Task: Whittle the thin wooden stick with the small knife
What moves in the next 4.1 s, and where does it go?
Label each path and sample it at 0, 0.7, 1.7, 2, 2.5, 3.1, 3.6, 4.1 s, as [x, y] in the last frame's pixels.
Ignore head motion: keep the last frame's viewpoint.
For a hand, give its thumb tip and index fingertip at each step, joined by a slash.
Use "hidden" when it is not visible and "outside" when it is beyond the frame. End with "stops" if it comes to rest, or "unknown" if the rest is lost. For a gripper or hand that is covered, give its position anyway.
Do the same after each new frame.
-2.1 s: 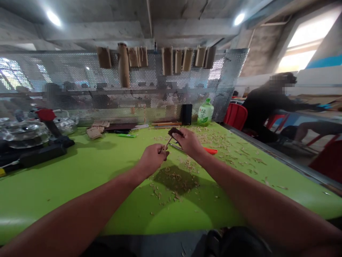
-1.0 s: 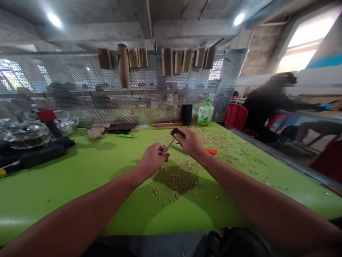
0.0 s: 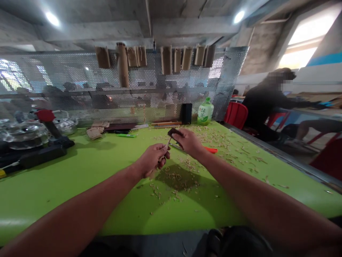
thin wooden stick: [166, 147] [164, 152] [166, 148] [166, 148] [165, 149] [162, 153] [166, 152] [166, 148]
dark folded sandpaper: [174, 133] [168, 143] [178, 131] [172, 137] [175, 132] [167, 144] [176, 133] [178, 130]
left hand: [170, 149]/[169, 154] [171, 149]/[169, 154] [171, 151]/[173, 152] [170, 153]/[166, 157] [169, 153]/[167, 160] [167, 154]/[165, 160] [171, 156]/[170, 159] [171, 153]/[171, 156]
right hand: [172, 138]/[177, 143] [171, 139]/[177, 144] [178, 131]/[182, 136] [171, 140]/[177, 144] [171, 139]/[177, 143] [169, 142]/[174, 146] [173, 137]/[178, 142] [174, 137]/[179, 142]

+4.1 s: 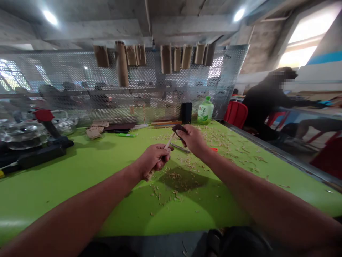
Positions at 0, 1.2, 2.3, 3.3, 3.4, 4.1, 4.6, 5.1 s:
dark folded sandpaper: [178, 128] [170, 138] [185, 126] [173, 147] [175, 130] [172, 138] [170, 140] [169, 141]
left hand: [171, 152]/[171, 155] [169, 148]/[171, 154] [169, 147]/[172, 147] [173, 149]/[173, 151] [171, 147]/[172, 149] [173, 150]/[172, 157] [172, 148]/[169, 155] [172, 149]/[169, 155]
right hand: [173, 136]/[179, 140] [171, 138]/[178, 143] [183, 127]/[187, 133] [170, 144]/[172, 146] [174, 137]/[177, 141] [173, 138]/[179, 144] stops

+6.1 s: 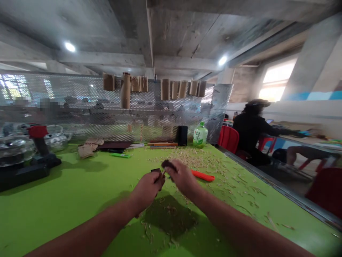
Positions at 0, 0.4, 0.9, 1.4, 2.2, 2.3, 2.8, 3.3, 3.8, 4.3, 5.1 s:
dark folded sandpaper: [167, 165] [169, 160] [167, 161] [166, 165] [183, 150] [179, 152] [166, 165] [171, 159] [171, 157] [172, 155] [169, 161]
right hand: [168, 165]/[172, 170] [167, 167]/[173, 172] [168, 165]/[173, 170] [167, 166]/[171, 171] [181, 152]/[185, 158] [177, 155]/[183, 160] [167, 166]/[172, 171] [169, 163]/[174, 169] [168, 164]/[173, 169] [169, 162]/[174, 168] [167, 165]/[171, 170]

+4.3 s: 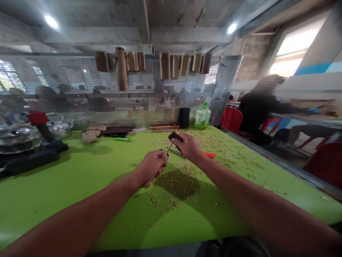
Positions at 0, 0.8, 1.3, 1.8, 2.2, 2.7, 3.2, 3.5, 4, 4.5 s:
thin wooden stick: [165, 153] [165, 155] [165, 152] [165, 151] [165, 152] [165, 153] [167, 155] [165, 155] [166, 152] [153, 151]
dark folded sandpaper: [174, 136] [170, 143] [183, 132] [178, 135] [173, 139] [173, 139] [186, 132] [184, 132] [178, 135] [169, 151]
left hand: [169, 156]/[165, 163] [169, 158]/[166, 163] [169, 155]/[169, 158] [169, 154]/[172, 151] [169, 155]/[169, 154] [169, 158]/[168, 156] [171, 161]/[175, 151] [167, 152]/[174, 148] [171, 155]/[171, 159] [163, 149]/[162, 150]
right hand: [171, 143]/[176, 148] [169, 146]/[173, 150] [180, 136]/[185, 141] [176, 138]/[181, 144] [173, 141]/[177, 146] [172, 142]/[177, 147] [182, 133]/[186, 138] [182, 133]/[184, 136] [175, 139]/[180, 144] [165, 154]/[170, 159]

